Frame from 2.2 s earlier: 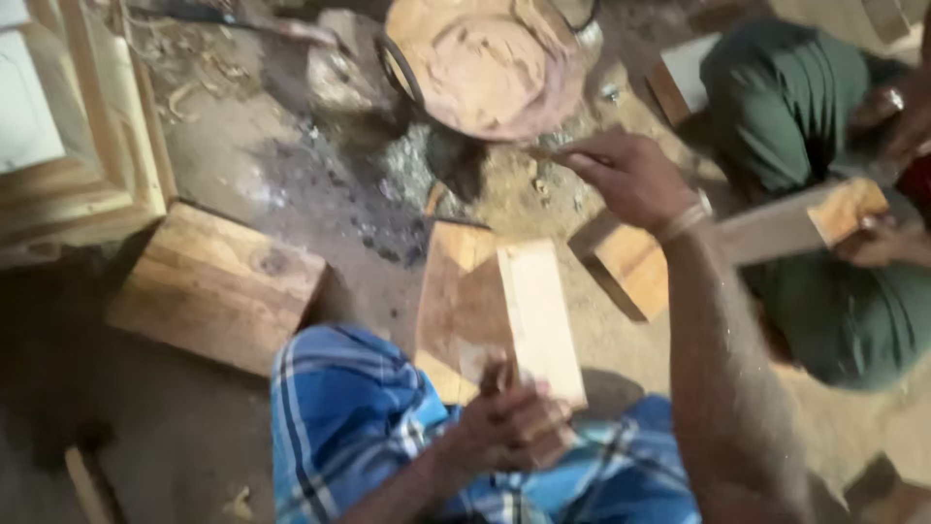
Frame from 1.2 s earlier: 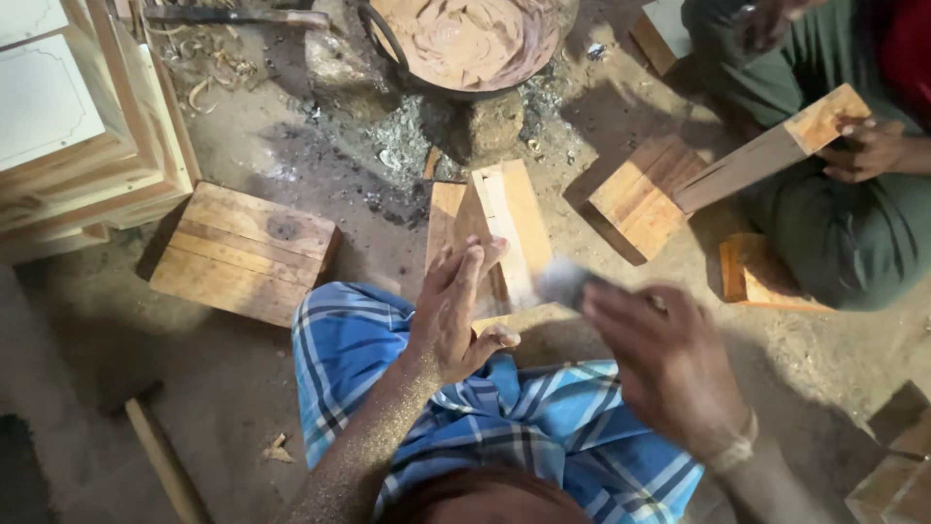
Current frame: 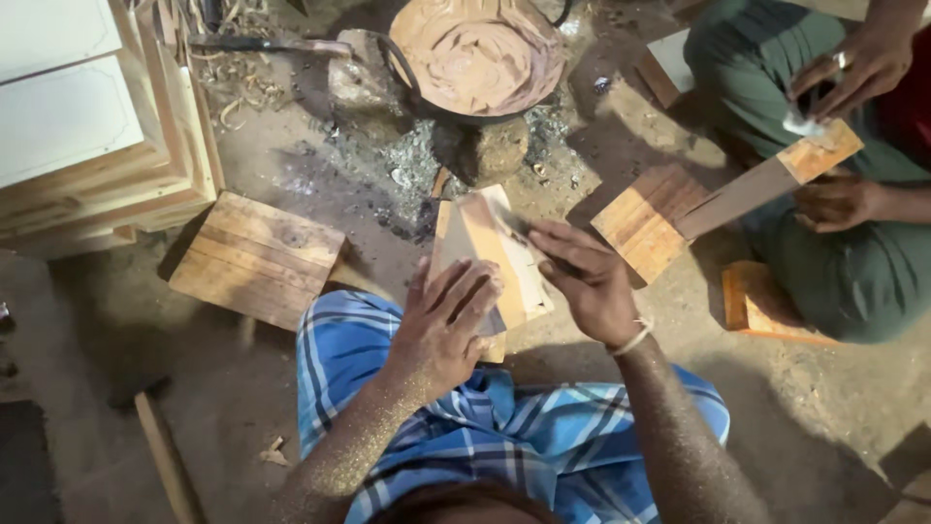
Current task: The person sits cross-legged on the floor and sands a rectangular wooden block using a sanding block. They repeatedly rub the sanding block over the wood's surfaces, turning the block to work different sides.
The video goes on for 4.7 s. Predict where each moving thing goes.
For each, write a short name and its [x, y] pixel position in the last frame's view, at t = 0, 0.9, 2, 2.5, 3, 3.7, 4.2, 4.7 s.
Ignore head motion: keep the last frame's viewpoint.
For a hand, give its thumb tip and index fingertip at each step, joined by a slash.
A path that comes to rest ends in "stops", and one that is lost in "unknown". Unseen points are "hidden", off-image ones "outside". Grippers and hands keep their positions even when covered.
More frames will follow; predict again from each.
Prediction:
metal scraper with dark grip: [518, 229] [598, 356] hidden hidden hidden [519, 360] [471, 361] [512, 322]
rectangular wooden block with white face: [492, 262] [475, 250] hidden hidden outside stops
striped wooden block with white face: [63, 127] [63, 127] [63, 127] [153, 171] [461, 261] [518, 286] [522, 284] [518, 293]
left hand: [484, 341]/[493, 281] [475, 315]/[435, 263] [94, 221]/[16, 141] [143, 199]/[99, 172] [426, 249]/[426, 238] [495, 285]/[494, 248] [504, 279]/[503, 249] [496, 286]/[496, 256]
right hand: [545, 268]/[535, 236] [620, 413]/[617, 380] unknown

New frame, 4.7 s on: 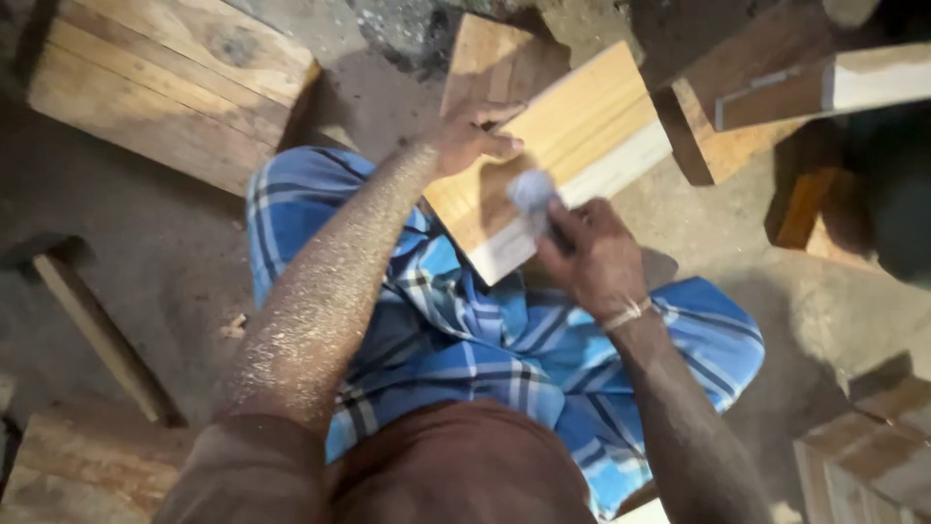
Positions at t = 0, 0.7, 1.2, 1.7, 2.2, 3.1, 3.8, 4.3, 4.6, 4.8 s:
metal scraper with dark grip: [540, 204] [604, 155] [653, 123] [533, 216] [508, 246] [602, 179] [670, 125] [586, 195] [688, 85] outside
striped wooden block with white face: [550, 163] [536, 167] [530, 166] [542, 159] [546, 157] [536, 168] [528, 166] [539, 162] [523, 143] [512, 73]
left hand: [524, 149]/[527, 104] [500, 159]/[504, 121] [505, 153]/[509, 112] [520, 144]/[522, 103] [521, 142]/[526, 97] [503, 155]/[503, 110] [500, 157]/[502, 113] [515, 152]/[518, 104] [515, 148]/[507, 78] [521, 173]/[491, 84]
right hand: [540, 248]/[549, 216] [614, 183]/[619, 157] [652, 138]/[669, 118] [506, 252]/[531, 234] [513, 290]/[521, 252] [606, 209]/[612, 190] [653, 158]/[678, 133] [620, 218]/[593, 203] [711, 121]/[710, 91] [717, 9]/outside

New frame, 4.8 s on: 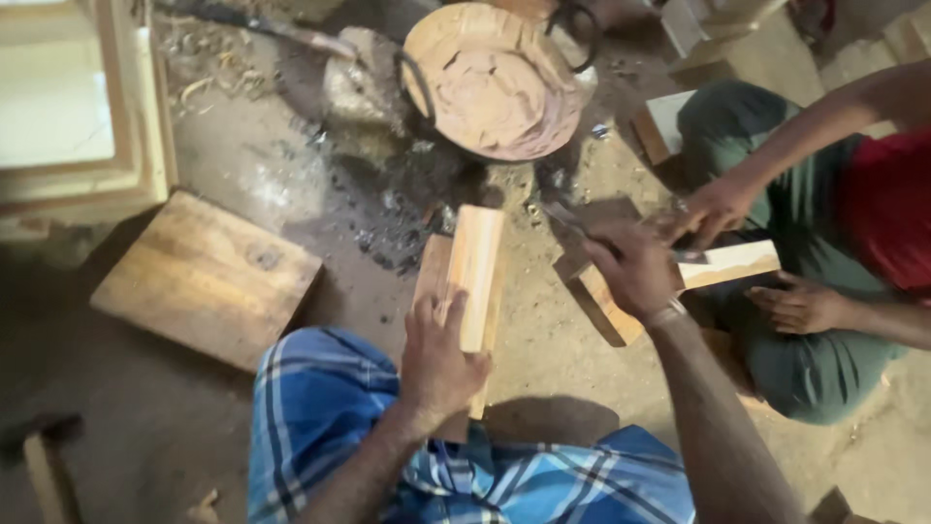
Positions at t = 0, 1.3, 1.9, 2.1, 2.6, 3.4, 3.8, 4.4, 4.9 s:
metal scraper with dark grip: [567, 220] [522, 233] [518, 377] [534, 405] [519, 458] [502, 275] [508, 234] [535, 434] [524, 466]
striped wooden block with white face: [471, 291] [473, 321] [470, 318] [471, 315] [471, 311] [472, 333] [477, 336] [476, 325] [466, 323]
left hand: [481, 353]/[457, 292] [463, 326]/[450, 302] [457, 328]/[444, 300] [449, 324]/[437, 297] [495, 316]/[461, 272] [421, 351]/[457, 310] [431, 366]/[452, 314] [428, 358]/[448, 305] [439, 310]/[452, 279]
right hand: [593, 249]/[597, 238] [515, 272]/[514, 251] [542, 446]/[525, 408] [541, 433]/[536, 414] [544, 521]/[528, 490] [506, 306]/[511, 277] [527, 270]/[519, 254] [535, 461]/[533, 445] [545, 521]/[536, 497]

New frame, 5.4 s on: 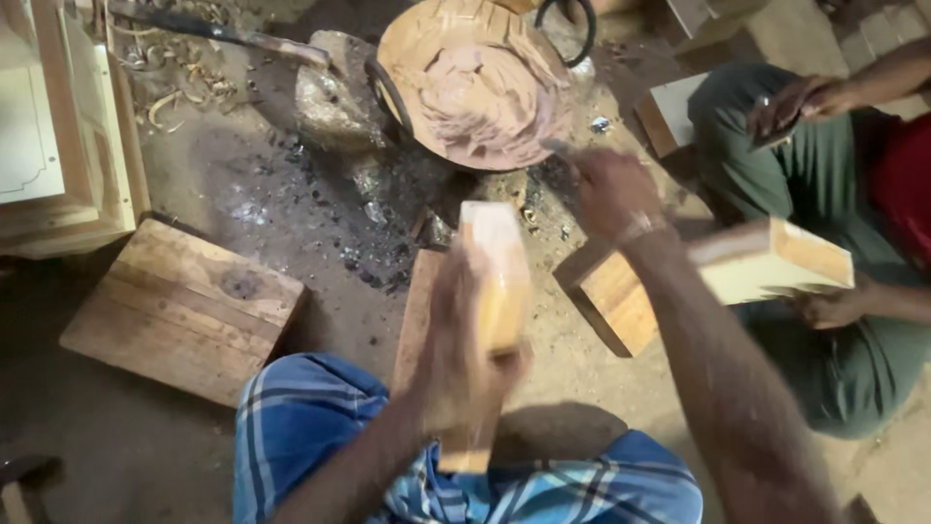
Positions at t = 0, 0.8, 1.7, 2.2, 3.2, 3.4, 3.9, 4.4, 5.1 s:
metal scraper with dark grip: [561, 151] [590, 336] [593, 464] [637, 436] [576, 378] [616, 436] [592, 394] [493, 252] [540, 472]
striped wooden block with white face: [487, 298] [515, 361] [518, 361] [507, 370] [497, 344] [500, 344] [457, 318] [470, 336] [470, 334]
left hand: [513, 345]/[473, 277] [518, 510]/[500, 390] [523, 409]/[490, 329] [487, 413]/[555, 340] [521, 442]/[505, 377] [519, 427]/[497, 376] [485, 306]/[427, 232] [461, 282]/[438, 251] [488, 289]/[436, 253]
right hand: [580, 174]/[571, 159] [595, 369]/[591, 320] outside/[597, 494] [639, 483]/[645, 429] [644, 444]/[599, 402] [646, 492]/[628, 464] [592, 427]/[597, 382] [500, 289]/[501, 261] [554, 518]/[541, 497]

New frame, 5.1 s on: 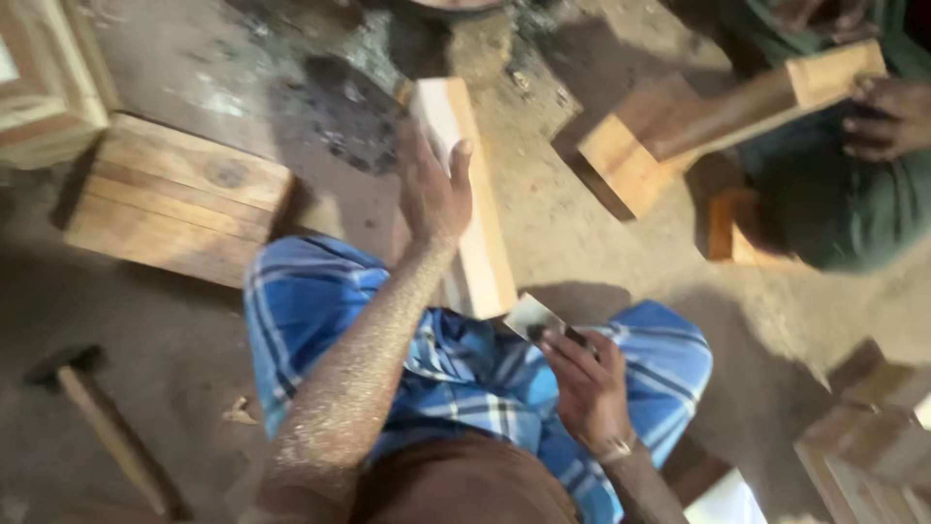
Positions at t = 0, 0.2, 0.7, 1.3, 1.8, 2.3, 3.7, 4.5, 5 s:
metal scraper with dark grip: [541, 323] [567, 321] [530, 194] [476, 109] [548, 338] [573, 208] [612, 243] [543, 198] [624, 303]
striped wooden block with white face: [461, 199] [460, 191] [457, 209] [462, 213] [459, 201] [473, 176] [487, 187] [483, 186] [400, 131]
left hand: [475, 150]/[415, 114] [489, 192]/[465, 111] [457, 223]/[483, 200] [420, 226]/[433, 174] [484, 110]/[433, 36] [520, 255]/[454, 215] [491, 233]/[528, 193] [493, 285]/[496, 217] [408, 182]/[343, 141]
right hand: [557, 362]/[543, 343] [574, 361]/[576, 341] [527, 226]/[530, 196] [503, 138]/[490, 122] [560, 385]/[556, 364] [566, 249]/[573, 208] [610, 284]/[618, 239] [602, 250]/[568, 212] [624, 339]/[630, 306]

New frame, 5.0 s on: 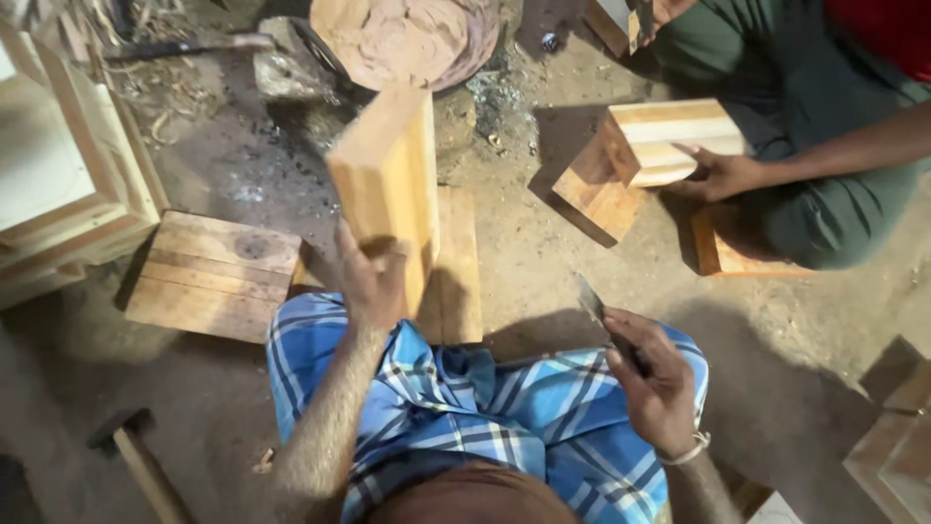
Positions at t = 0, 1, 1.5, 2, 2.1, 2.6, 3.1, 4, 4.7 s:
metal scraper with dark grip: [605, 320] outside [753, 447] [669, 260] [654, 227] [413, 76] [518, 169] [440, 311] [445, 321]
striped wooden block with white face: [388, 196] outside hidden hidden hidden hidden hidden hidden hidden
knotted wooden block with white face: outside outside outside outside outside outside [358, 271] [441, 270] [441, 265]
left hand: [399, 238]/[343, 211] [469, 332]/[469, 327] [87, 149]/[1, 124] [110, 188]/[18, 151] [133, 214]/[50, 178] [120, 314]/[81, 294] [351, 328]/[345, 305] [417, 262]/[427, 269] [404, 251]/[420, 268]
right hand: [611, 354]/[611, 322] outside unknown

